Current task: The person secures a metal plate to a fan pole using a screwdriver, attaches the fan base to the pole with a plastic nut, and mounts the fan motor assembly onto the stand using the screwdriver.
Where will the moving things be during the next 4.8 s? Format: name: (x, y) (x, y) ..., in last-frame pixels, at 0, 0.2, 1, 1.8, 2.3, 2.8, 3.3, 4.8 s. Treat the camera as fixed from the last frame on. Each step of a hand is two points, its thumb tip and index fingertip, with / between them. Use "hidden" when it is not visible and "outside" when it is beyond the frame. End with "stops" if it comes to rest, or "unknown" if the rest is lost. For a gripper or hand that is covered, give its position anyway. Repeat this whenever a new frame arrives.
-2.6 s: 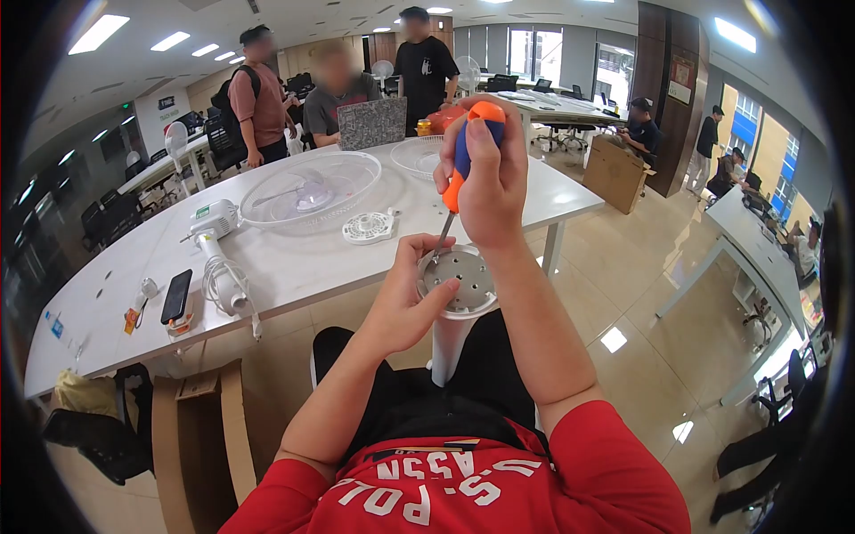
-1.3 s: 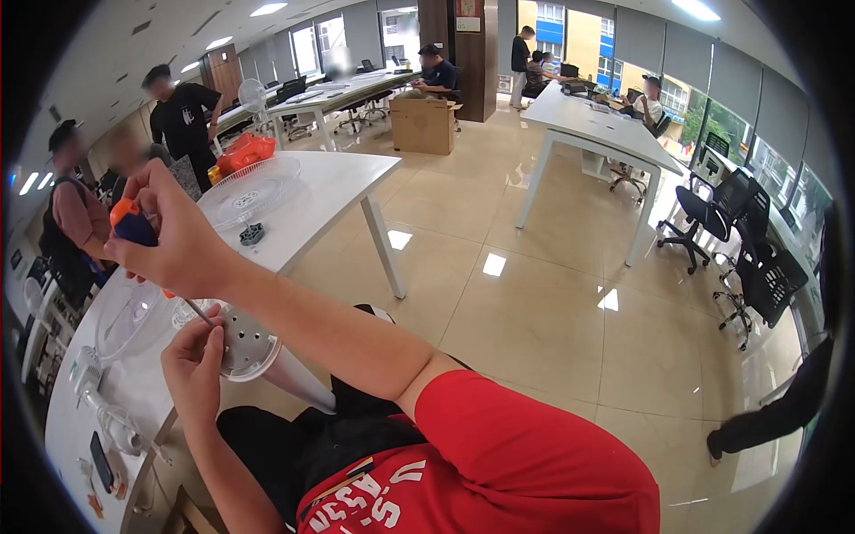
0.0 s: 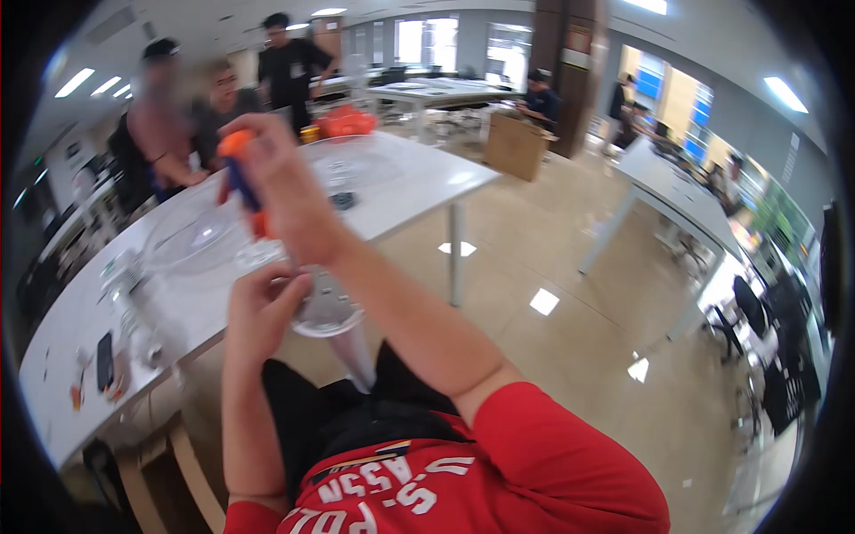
orange and blue screwdriver: (248, 195) (238, 209) (217, 224) (166, 262) (167, 287) (191, 247) (216, 235) (232, 225)
white fan pole with metal plate: (346, 342) (322, 352) (278, 341) (260, 374) (274, 394) (291, 375) (309, 361) (329, 359)
left hand: (304, 280)/(306, 278) (292, 288)/(293, 278) (262, 289)/(264, 282) (227, 324)/(228, 319) (234, 343)/(231, 334) (252, 327)/(245, 320) (273, 309)/(266, 306) (295, 297)/(293, 295)
right hand: (239, 154)/(231, 137) (228, 164)/(218, 149) (214, 174)/(204, 162) (137, 231)/(145, 196) (157, 226)/(131, 213) (162, 252)/(171, 185) (191, 217)/(195, 176) (205, 209)/(206, 165)

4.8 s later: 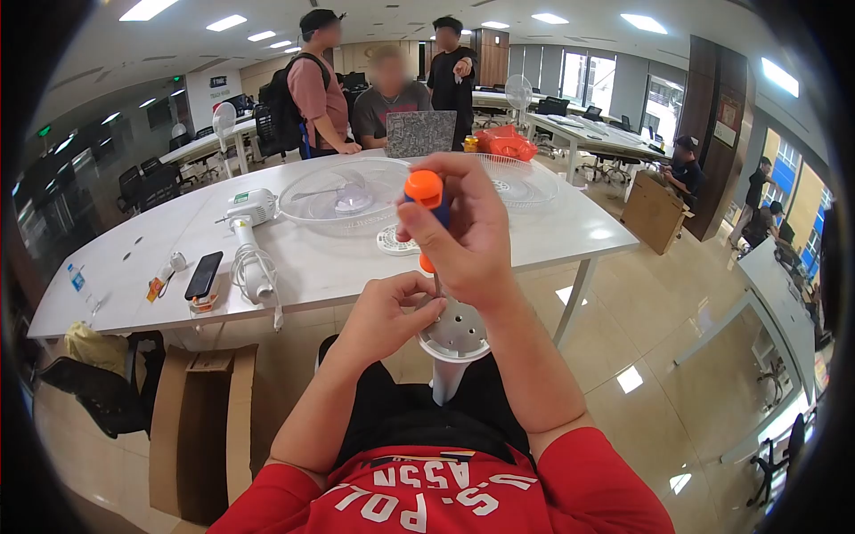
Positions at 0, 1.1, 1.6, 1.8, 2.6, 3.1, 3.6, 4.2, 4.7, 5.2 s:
orange and blue screwdriver: (427, 224) (428, 238) (441, 248) (412, 255) (453, 215) (444, 223) (465, 217) (484, 206) (506, 209) (491, 210)
left hand: (442, 302)/(439, 298) (444, 305)/(437, 304) (444, 307)/(441, 302) (440, 311)/(437, 296) (446, 306)/(433, 303) (449, 309)/(440, 300) (431, 325)/(423, 313) (434, 283)/(440, 282) (462, 367)/(449, 258) (459, 365)/(452, 260)
right hand: (406, 200)/(415, 159) (411, 219)/(414, 184) (460, 211)/(395, 206) (395, 266)/(390, 214) (414, 191)/(453, 161) (437, 185)/(432, 162) (446, 183)/(474, 159) (443, 184)/(462, 174) (483, 167)/(492, 153) (456, 187)/(471, 169)

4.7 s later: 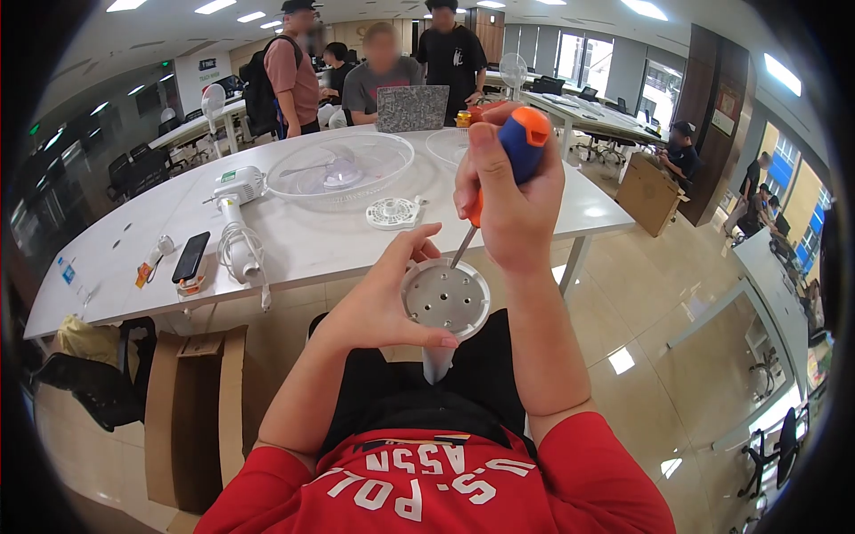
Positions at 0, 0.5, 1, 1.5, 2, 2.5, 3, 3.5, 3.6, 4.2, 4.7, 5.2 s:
orange and blue screwdriver: (500, 174) (483, 176) (501, 166) (473, 168) (455, 182) (436, 175) (428, 183) (437, 187) (429, 187) (424, 184) (418, 181) (428, 184)
white fan pole with metal plate: (440, 347) (438, 348) (439, 346) (440, 345) (439, 344) (434, 341) (411, 352) (410, 354) (412, 353) (412, 354) (435, 345) (438, 350)
left hand: (452, 345)/(439, 229) (450, 343)/(442, 231) (449, 341)/(442, 230) (455, 337)/(442, 242) (436, 279)/(435, 259) (437, 268)/(429, 265) (429, 274)/(419, 263) (427, 276)/(419, 266) (428, 276)/(419, 266) (430, 276)/(419, 267) (435, 276)/(420, 270) (440, 275)/(421, 272)
right hand: (475, 128)/(484, 114) (445, 150)/(462, 133) (470, 121)/(476, 118) (444, 124)/(453, 120) (484, 124)/(448, 120) (434, 117)/(429, 95) (432, 139)/(424, 101) (431, 140)/(443, 103) (442, 136)/(427, 101) (460, 132)/(418, 108) (402, 156)/(409, 116) (404, 161)/(432, 115)

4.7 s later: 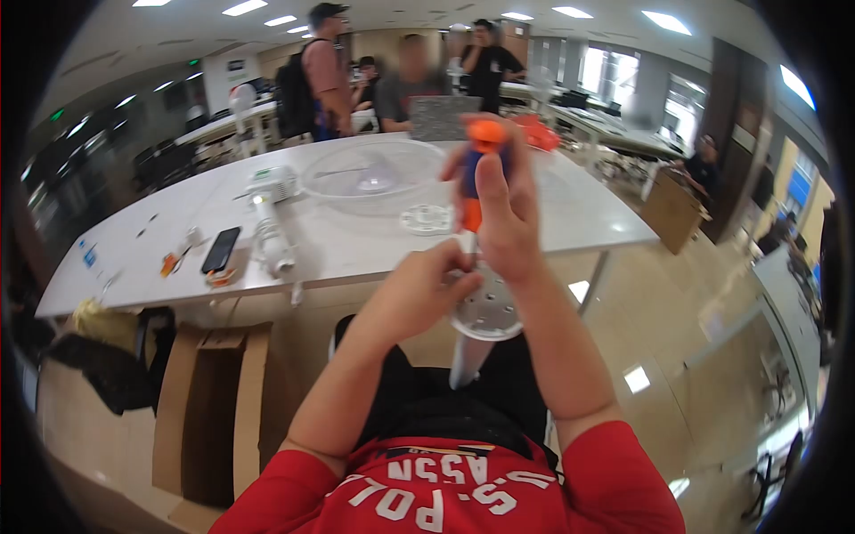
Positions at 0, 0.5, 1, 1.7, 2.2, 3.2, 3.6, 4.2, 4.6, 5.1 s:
orange and blue screwdriver: (476, 184) (480, 187) (485, 182) (474, 187) (482, 191) (490, 200) (488, 197) (477, 203) (497, 203) (502, 185)
right hand: (464, 159)/(468, 123) (464, 165)/(488, 124) (462, 161)/(466, 125) (476, 155)/(478, 121) (476, 161)/(469, 124) (512, 159)/(481, 140) (459, 181)/(470, 145) (474, 174)/(468, 139) (521, 151)/(469, 146) (491, 139)/(487, 144)

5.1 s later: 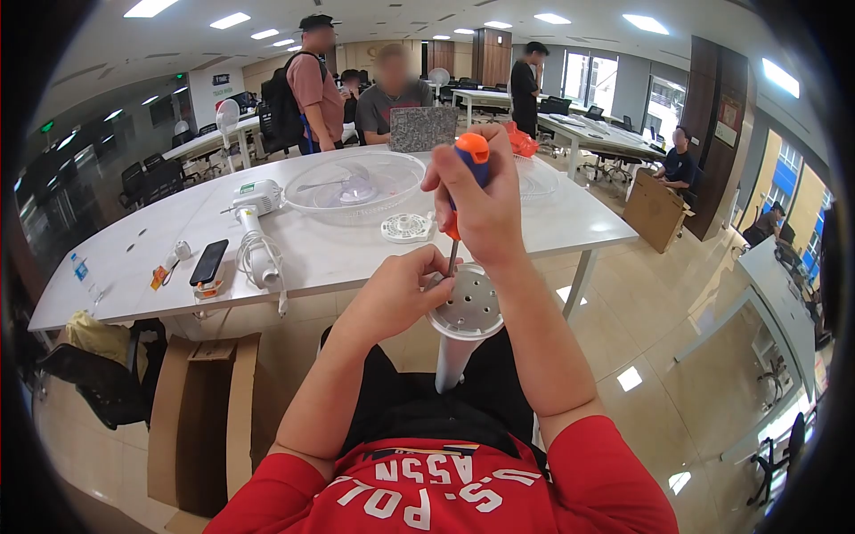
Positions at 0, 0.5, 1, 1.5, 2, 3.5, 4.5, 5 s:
orange and blue screwdriver: (465, 187) (458, 182) (470, 187) (447, 180) (510, 157) (517, 231) stops
white fan pole with metal plate: (457, 348) (456, 348) (458, 357) (457, 357) (452, 344) (352, 258) (364, 238) (361, 229)
left hand: (454, 283)/(443, 280) (453, 281)/(444, 276) (474, 342)/(466, 261) (478, 346)/(471, 267) (464, 330)/(461, 255) (235, 218)/(278, 190) (294, 258)/(289, 264) (231, 378)/(233, 374)
right hand: (448, 144)/(447, 150) (422, 157)/(460, 146) (441, 153)/(464, 145) (409, 157)/(442, 144) (497, 106)/(511, 105) (432, 318)/(426, 269) (424, 246)/(406, 223) (402, 239)/(388, 211)

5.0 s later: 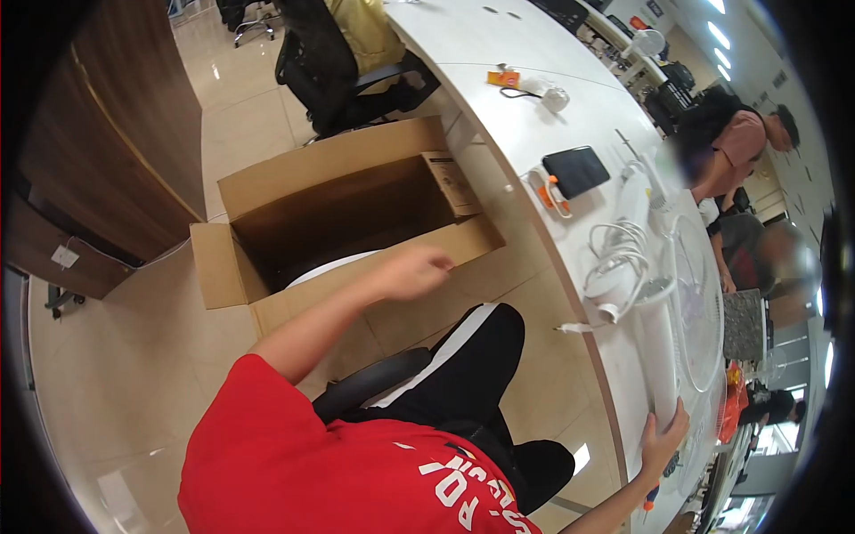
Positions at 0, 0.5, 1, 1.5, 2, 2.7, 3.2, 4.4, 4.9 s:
white fan pole with metal plate: (659, 354) (659, 341) (658, 351) (660, 366) (660, 366) (742, 425) (693, 484) hidden hidden
round white fan base with black underside: (327, 268) (359, 259) (340, 249) (311, 244) (255, 322) hidden hidden hidden outside
left hand: (443, 274)/(447, 265) (338, 282)/(336, 271) (331, 256)/(328, 244) (316, 236)/(311, 216) (178, 168)/(202, 77) unknown
right hand: (653, 420)/(681, 398) (654, 383)/(679, 358) (658, 372)/(688, 348) (366, 225)/(360, 178) (423, 182)/(466, 34) (699, 473)/(730, 450) (692, 486)/(711, 463) outside outside

